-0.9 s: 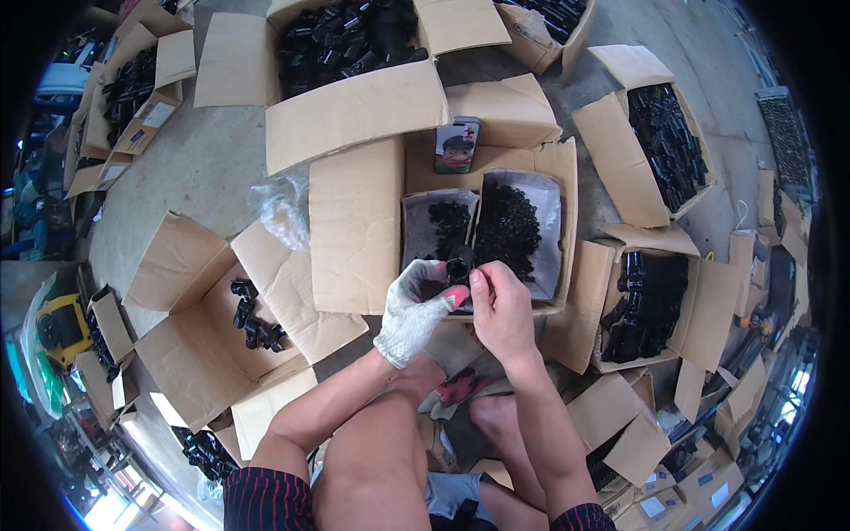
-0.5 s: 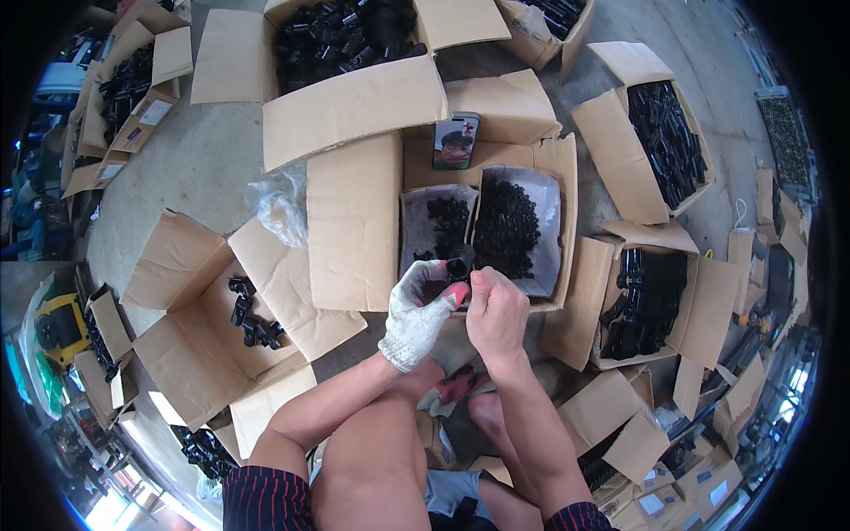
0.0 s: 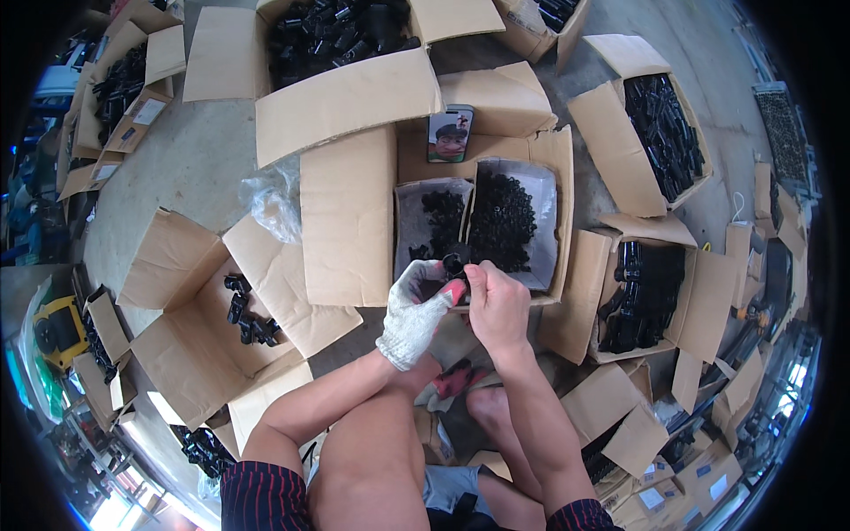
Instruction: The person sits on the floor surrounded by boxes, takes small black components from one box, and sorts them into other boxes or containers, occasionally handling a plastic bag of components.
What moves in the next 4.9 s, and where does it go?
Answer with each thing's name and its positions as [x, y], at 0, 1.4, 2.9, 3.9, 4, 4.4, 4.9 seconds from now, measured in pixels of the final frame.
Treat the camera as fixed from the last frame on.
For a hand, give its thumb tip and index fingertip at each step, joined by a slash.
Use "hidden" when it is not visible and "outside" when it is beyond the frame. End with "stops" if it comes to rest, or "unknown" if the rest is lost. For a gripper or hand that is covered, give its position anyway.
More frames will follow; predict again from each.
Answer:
black metal pipe clamp: [456, 263] [306, 282] hidden hidden hidden hidden hidden
black metal pipe clamp: hidden [633, 261] [633, 263] [481, 315] [480, 315] [477, 294] [474, 291]
left hand: [457, 286]/[446, 271] [311, 294]/[309, 283] [442, 308]/[440, 269] [468, 328]/[482, 309] [472, 334]/[481, 307] [459, 305]/[462, 274] [465, 326]/[460, 263]
right hand: [465, 273]/[476, 274] [612, 278]/[603, 285] [630, 279]/[639, 270] [504, 311]/[513, 293] [497, 314]/[503, 301] [492, 293]/[493, 282] [483, 300]/[492, 273]

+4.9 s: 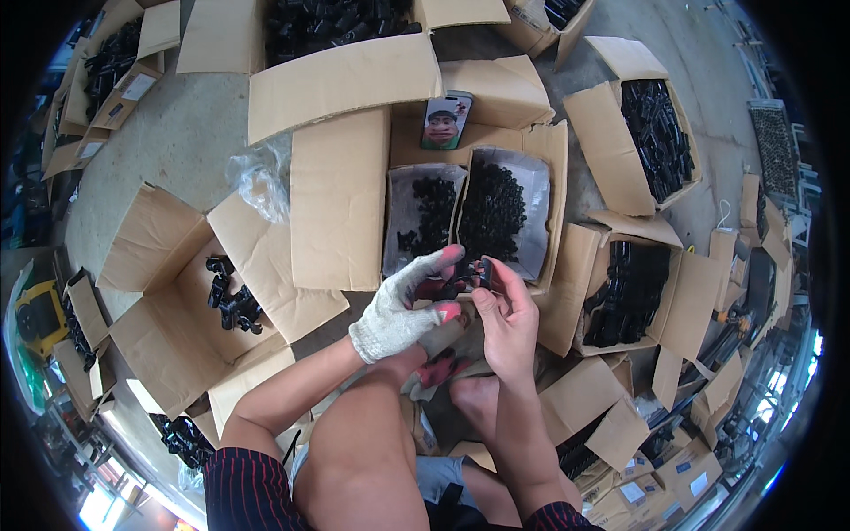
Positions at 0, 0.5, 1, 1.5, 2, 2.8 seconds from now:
black metal pipe clamp: [465, 277] [457, 286] [443, 281] [327, 251] [363, 255] [405, 267]
left hand: [454, 313]/[450, 249] [450, 326]/[451, 261] [445, 324]/[440, 258] [338, 272]/[310, 223] [372, 278]/[346, 223] [411, 289]/[390, 226]
right hand: [474, 288]/[482, 261] [455, 299]/[467, 266] [443, 298]/[455, 260] [440, 227]/[440, 225] [412, 232]/[406, 232] [428, 266]/[426, 258]

